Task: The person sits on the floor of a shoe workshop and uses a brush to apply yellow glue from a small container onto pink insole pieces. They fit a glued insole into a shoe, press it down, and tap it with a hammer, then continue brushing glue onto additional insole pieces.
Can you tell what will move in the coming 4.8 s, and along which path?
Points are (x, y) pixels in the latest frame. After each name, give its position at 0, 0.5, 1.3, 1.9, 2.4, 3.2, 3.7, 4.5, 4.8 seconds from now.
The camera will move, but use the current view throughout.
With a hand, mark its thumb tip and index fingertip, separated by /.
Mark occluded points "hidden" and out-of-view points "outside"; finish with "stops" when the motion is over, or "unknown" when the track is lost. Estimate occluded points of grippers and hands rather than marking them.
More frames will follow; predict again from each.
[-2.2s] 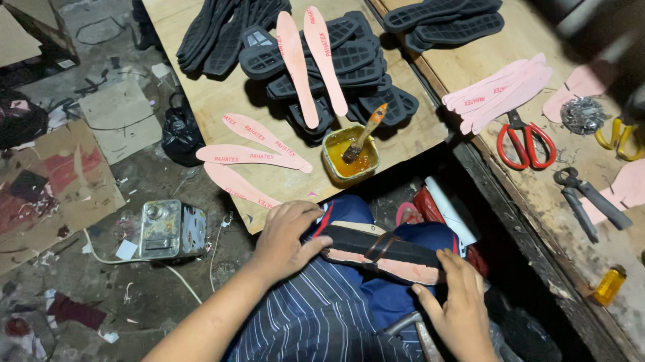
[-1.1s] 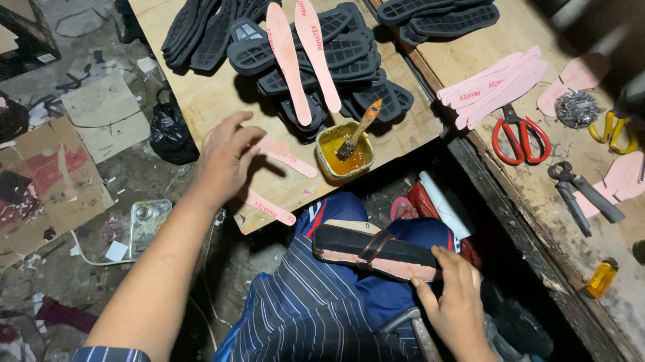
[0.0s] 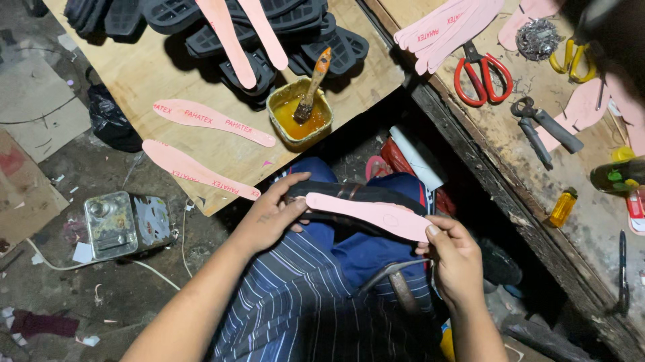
pink insole: (369, 215) (362, 207) (360, 206) (365, 201) (366, 199) (364, 203) (374, 194) (361, 190) (368, 188)
hammer with wooden handle: (401, 289) (401, 289) (401, 289) (401, 289) (401, 289) (401, 289) (413, 283) (376, 215) (438, 241)
left hand: (304, 205)/(306, 177) (306, 207)/(307, 170) (305, 197)/(305, 172) (308, 191)/(307, 172) (312, 187)/(311, 164) (342, 205)/(313, 177) (326, 181)/(321, 176) (331, 180)/(321, 175) (332, 172)/(321, 172)
right hand: (432, 229)/(427, 220) (424, 219)/(419, 210) (418, 216)/(415, 207) (423, 217)/(422, 218) (415, 214)/(430, 208) (382, 213)/(395, 180) (415, 313)/(423, 304) (370, 233)/(389, 212) (419, 255)/(433, 245)

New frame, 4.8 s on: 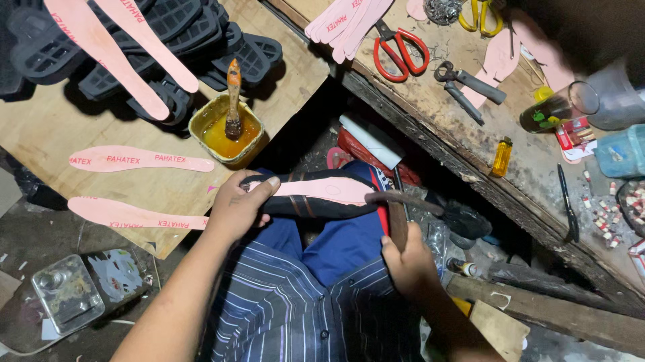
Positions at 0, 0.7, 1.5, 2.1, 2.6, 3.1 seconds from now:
black loafer on a wooden last: (307, 195) (301, 196) (313, 196) (307, 199) (305, 201) (357, 200)
hammer with wooden handle: (399, 219) (357, 196) (308, 215) (274, 214) (323, 226) (372, 276)
left hand: (276, 182)/(268, 183) (272, 183)/(264, 184) (272, 186)/(268, 181) (274, 223)/(263, 184) (275, 228)/(258, 183) (343, 228)/(349, 182)
right hand: (383, 238)/(396, 224) (340, 215)/(349, 187) (314, 238)/(324, 208) (287, 234)/(293, 215) (335, 259)/(339, 251) (391, 285)/(382, 252)

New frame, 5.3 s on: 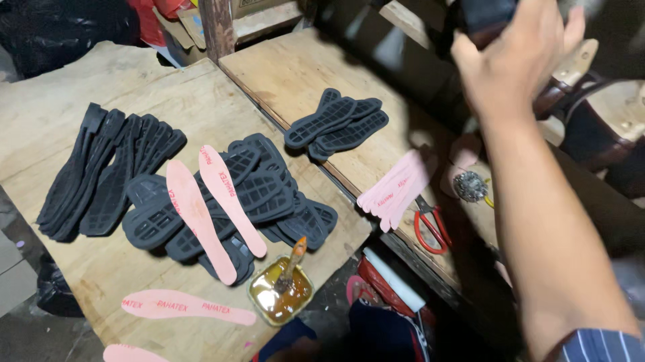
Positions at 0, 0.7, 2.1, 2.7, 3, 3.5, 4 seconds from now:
black loafer on a wooden last: (486, 18) outside outside outside outside stops
pink insole: (141, 356) (141, 356) outside outside outside outside outside
left hand: (324, 347)/(318, 321) outside/(342, 350) outside outside outside/(301, 357) outside/(300, 357) outside/(298, 356)
right hand: (461, 41)/outside outside outside outside outside outside outside

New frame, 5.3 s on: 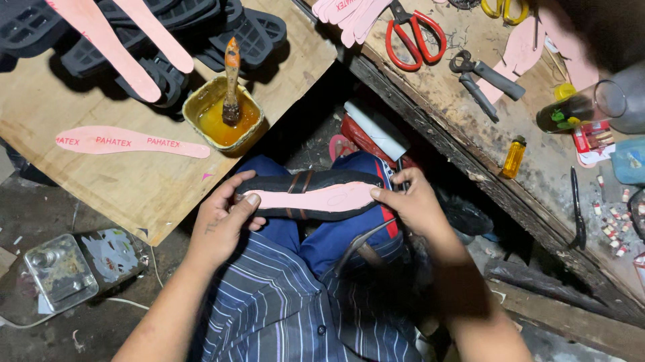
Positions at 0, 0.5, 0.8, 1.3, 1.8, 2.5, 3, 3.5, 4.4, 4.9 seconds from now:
pink insole: (312, 199) (309, 197) (298, 204) (314, 190) (313, 194) (310, 188) (308, 187) (310, 189) (306, 197) (311, 193)
hammer with wooden handle: (371, 254) (371, 254) (371, 254) (372, 262) (397, 211) (372, 197) (339, 197) (396, 229) (338, 176) (324, 207)
left hand: (254, 197)/(253, 175) (279, 200)/(253, 169) (293, 205)/(249, 178) (277, 192)/(254, 168) (276, 191)/(262, 172) (271, 185)/(257, 167) (270, 185)/(255, 167) (272, 187)/(259, 170) (273, 207)/(251, 174) (276, 215)/(251, 173)
right hand: (378, 192)/(391, 186) (337, 205)/(354, 159) (308, 211)/(321, 171) (375, 292)/(389, 275) (386, 226)/(404, 214) (365, 227)/(368, 221) (340, 237)/(351, 224) (333, 233)/(340, 210) (316, 224)/(319, 212) (310, 237)/(316, 217)

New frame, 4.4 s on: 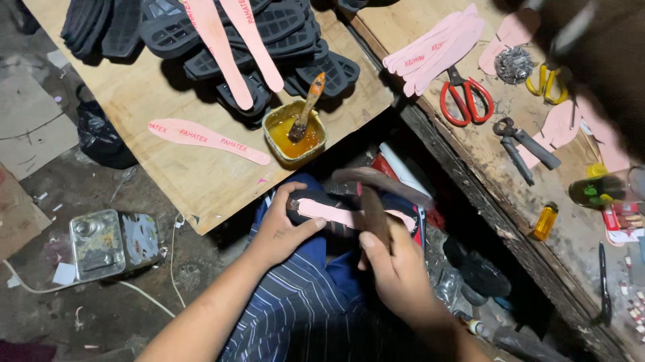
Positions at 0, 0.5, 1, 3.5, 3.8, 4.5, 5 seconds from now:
black loafer on a wooden last: hidden hidden hidden outside (455, 76) (376, 198) (363, 242)
pink insole: (350, 216) (356, 213) (368, 219) hidden hidden hidden hidden
hammer with wooden handle: (375, 206) (353, 234) (400, 317) hidden hidden (373, 231) (561, 200)
left hand: (319, 219)/(304, 186) (321, 227)/(306, 185) (345, 243)/(356, 193) (340, 193)/(328, 159) (358, 204)/(356, 154) (345, 234)/(337, 177) (327, 256)/(354, 213)
right hand: (359, 241)/(361, 232) (348, 253)/(354, 238) (410, 347)/(415, 331) outside (443, 152)/(505, 119) (349, 243)/(351, 228) (575, 203)/(570, 194)

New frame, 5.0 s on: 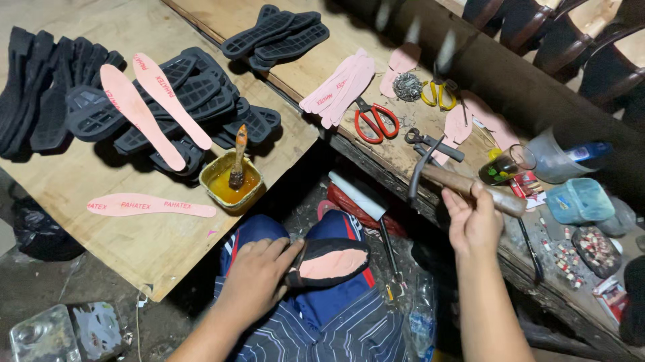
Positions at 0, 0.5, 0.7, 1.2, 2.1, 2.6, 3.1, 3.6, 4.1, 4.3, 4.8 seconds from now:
black loafer on a wooden last: (312, 263) (300, 252) (305, 259) (302, 262) (306, 244) stops
pink insole: (141, 117) (141, 117) (141, 117) (119, 119) (330, 236) (317, 245) (316, 243) (314, 243) (313, 246) (309, 244) (305, 246)
hammer with wooden handle: (459, 184) (433, 168) stops
left hand: (284, 285)/(297, 238) (274, 287)/(266, 241) (263, 254)/(253, 234) (180, 180)/(180, 176) (249, 247)/(256, 232) (236, 246)/(253, 232) (237, 246)/(252, 232) (237, 245)/(252, 232) (256, 252)/(254, 234) stops
right hand: (475, 184)/(471, 178) (441, 168)/(427, 172) (364, 223)/(363, 209) (350, 240)/(357, 220) (369, 234)/(368, 224) (352, 236)/(353, 226) (354, 236)/(354, 227) (351, 236)/(351, 228) (348, 236)/(349, 227) (361, 230)/(362, 224) (363, 233)/(364, 236)

